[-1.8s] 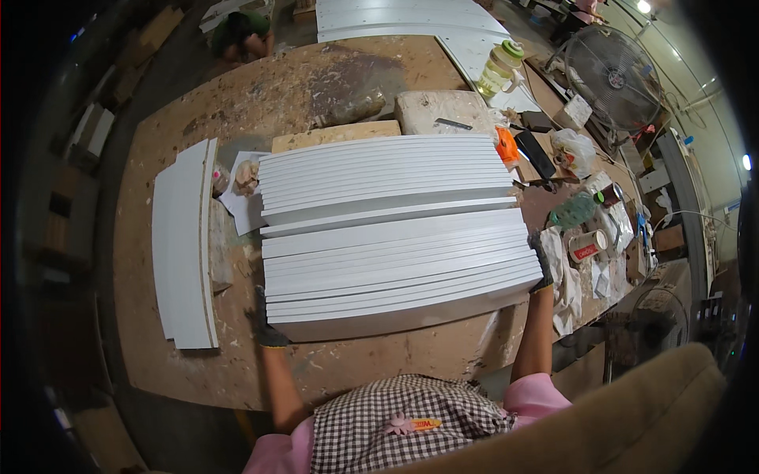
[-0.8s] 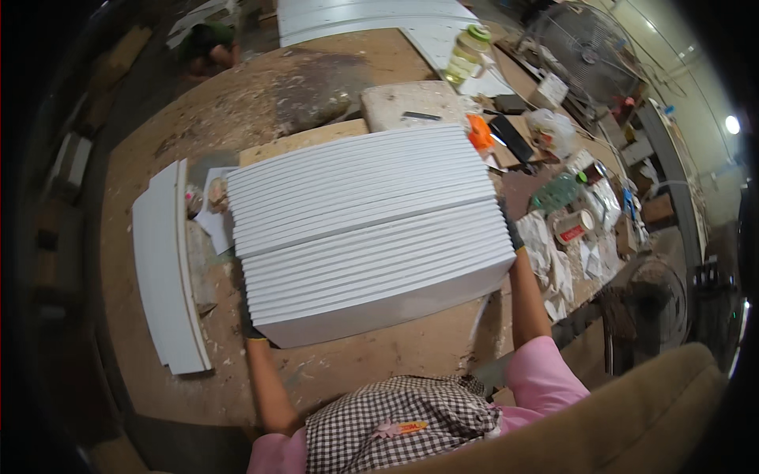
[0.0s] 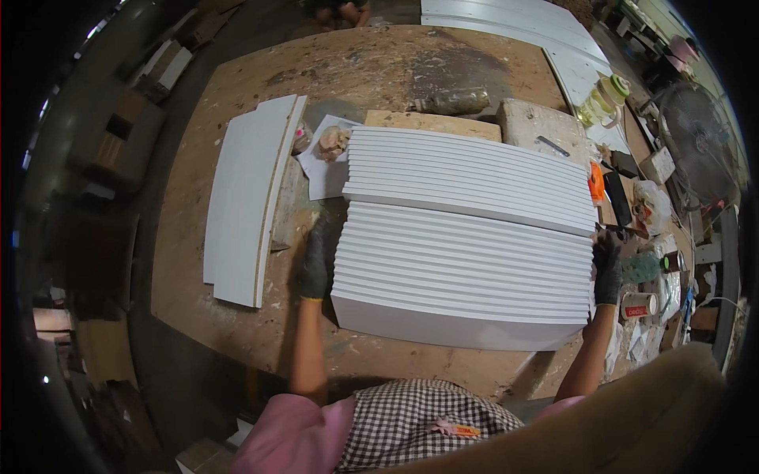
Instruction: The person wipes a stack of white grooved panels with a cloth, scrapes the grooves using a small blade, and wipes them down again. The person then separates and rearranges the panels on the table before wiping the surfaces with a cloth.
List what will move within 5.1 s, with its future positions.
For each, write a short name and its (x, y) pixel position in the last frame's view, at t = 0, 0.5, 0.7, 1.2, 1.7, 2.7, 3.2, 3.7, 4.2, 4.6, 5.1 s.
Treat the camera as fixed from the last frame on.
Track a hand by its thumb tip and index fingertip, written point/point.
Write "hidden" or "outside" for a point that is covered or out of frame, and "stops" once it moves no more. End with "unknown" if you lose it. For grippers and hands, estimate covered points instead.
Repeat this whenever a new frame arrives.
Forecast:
stack of white grooved panels: (466, 237) (467, 233) (472, 232) (472, 239) (452, 235) (459, 235) (469, 235) (469, 245) (477, 243) (473, 252) (474, 246)
left hand: (331, 230)/(339, 216) (344, 210)/(348, 196) (339, 224)/(349, 204) (346, 187)/(354, 174) (320, 170)/(326, 160) (342, 159)/(352, 155) (337, 150)/(346, 140) (350, 160)/(368, 156) (313, 268)/(336, 256) (321, 275)/(340, 264) (339, 235)/(357, 229)
right hand: (614, 247)/(604, 236) (603, 233)/(590, 245) (600, 241)/(585, 252) (598, 210)/(584, 219) (577, 198)/(567, 193) (587, 210)/(582, 202) (598, 214)/(589, 207) (591, 211)/(587, 208) (597, 301)/(583, 287) (587, 303)/(576, 294) (604, 264)/(585, 264)

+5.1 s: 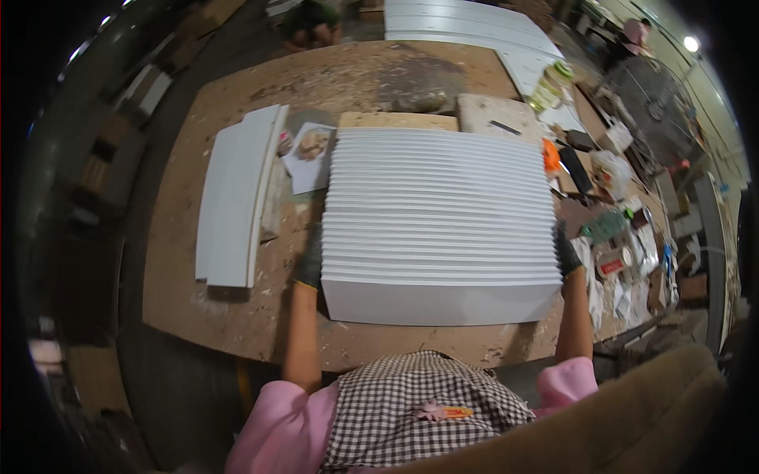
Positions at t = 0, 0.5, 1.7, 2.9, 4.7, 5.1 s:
stack of white grooved panels: (441, 223) (432, 219) (425, 226) (439, 224) (446, 223) (446, 223)
white wiping cloth: (591, 284) (591, 284) (591, 284) (591, 284) (333, 254) (514, 204)
left hand: (320, 224)/(335, 221) (321, 205)/(340, 204) (335, 157)/(338, 156) (307, 223)/(327, 212) (353, 287)/(333, 275) (338, 285)/(327, 277)
right hand: (568, 226)/(551, 232) (565, 199)/(550, 203) (543, 171)/(538, 184) (565, 213)/(551, 214) (304, 229)/(302, 221) (523, 201)/(525, 180)

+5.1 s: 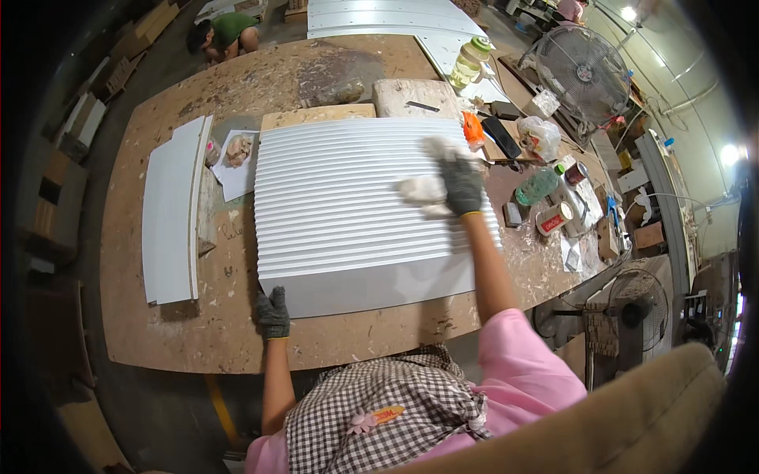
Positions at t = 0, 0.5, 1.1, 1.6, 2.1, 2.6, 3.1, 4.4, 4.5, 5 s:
white wiping cloth: (434, 178) (403, 153) (391, 139) (520, 239) (494, 288) stops
small gray sanding block: (512, 214) (512, 214) (512, 214) (512, 214) (512, 214) (504, 216) (490, 174) (456, 176) (439, 179) (281, 196)
left hand: (279, 286)/(267, 281) (282, 293)/(271, 287) (277, 296)/(268, 291) (276, 283)/(274, 285) (273, 271)/(267, 264) (253, 274)/(256, 269) (261, 269)/(236, 258) (269, 232)/(246, 231) stops
right hand: (444, 174)/(443, 153) (386, 143)/(409, 125) (398, 152)/(394, 136) (540, 237)/(545, 232) (506, 220)/(503, 209) (491, 211)/(486, 213) (496, 182)/(499, 168) (467, 174)/(463, 165) (447, 178)/(441, 167) (295, 194)/(291, 191)

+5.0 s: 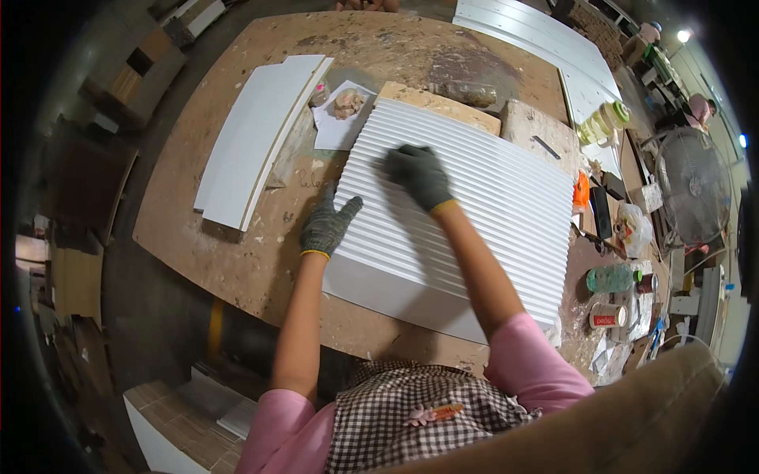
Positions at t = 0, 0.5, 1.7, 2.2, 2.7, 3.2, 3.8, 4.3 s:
small gray sanding block: (387, 165) (367, 146) (611, 273) (575, 268) (471, 226) (459, 224) (379, 200) (529, 251)
left hand: (363, 199)/(335, 182) (373, 200)/(345, 186) (336, 181)/(352, 185) (336, 190)/(358, 191) (339, 217)/(336, 204) (339, 215)/(337, 204) (328, 220)/(325, 207) (333, 208)/(333, 200)
right hand: (403, 172)/(401, 168) (370, 156)/(364, 143) (608, 268)/(621, 261) (587, 281)/(576, 279) (483, 232)/(483, 221) (459, 236)/(462, 225) (389, 211)/(389, 209) (535, 268)/(534, 263)

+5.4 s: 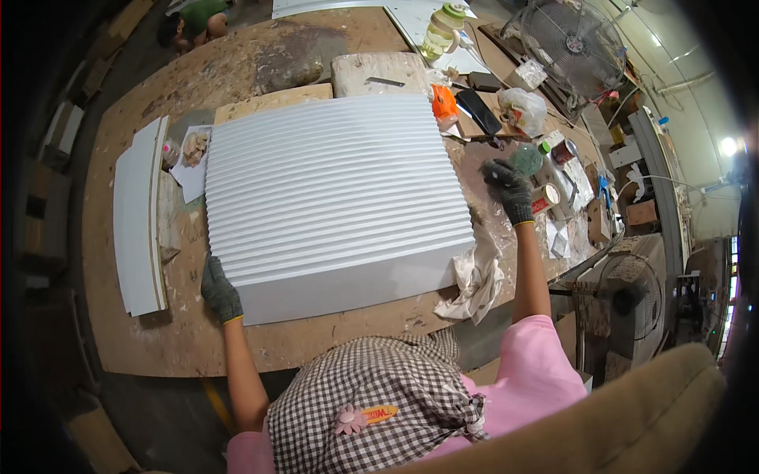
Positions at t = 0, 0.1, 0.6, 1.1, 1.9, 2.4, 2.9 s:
small gray sanding block: (492, 171) (464, 148) (423, 150) (468, 152) (484, 200) (481, 200) (266, 247)
right hand: (486, 175)/(486, 162) (470, 157)/(468, 144) (430, 158)/(426, 152) (473, 159)/(469, 146) (489, 200)/(485, 193) (484, 211)/(483, 200) (268, 254)/(268, 250)

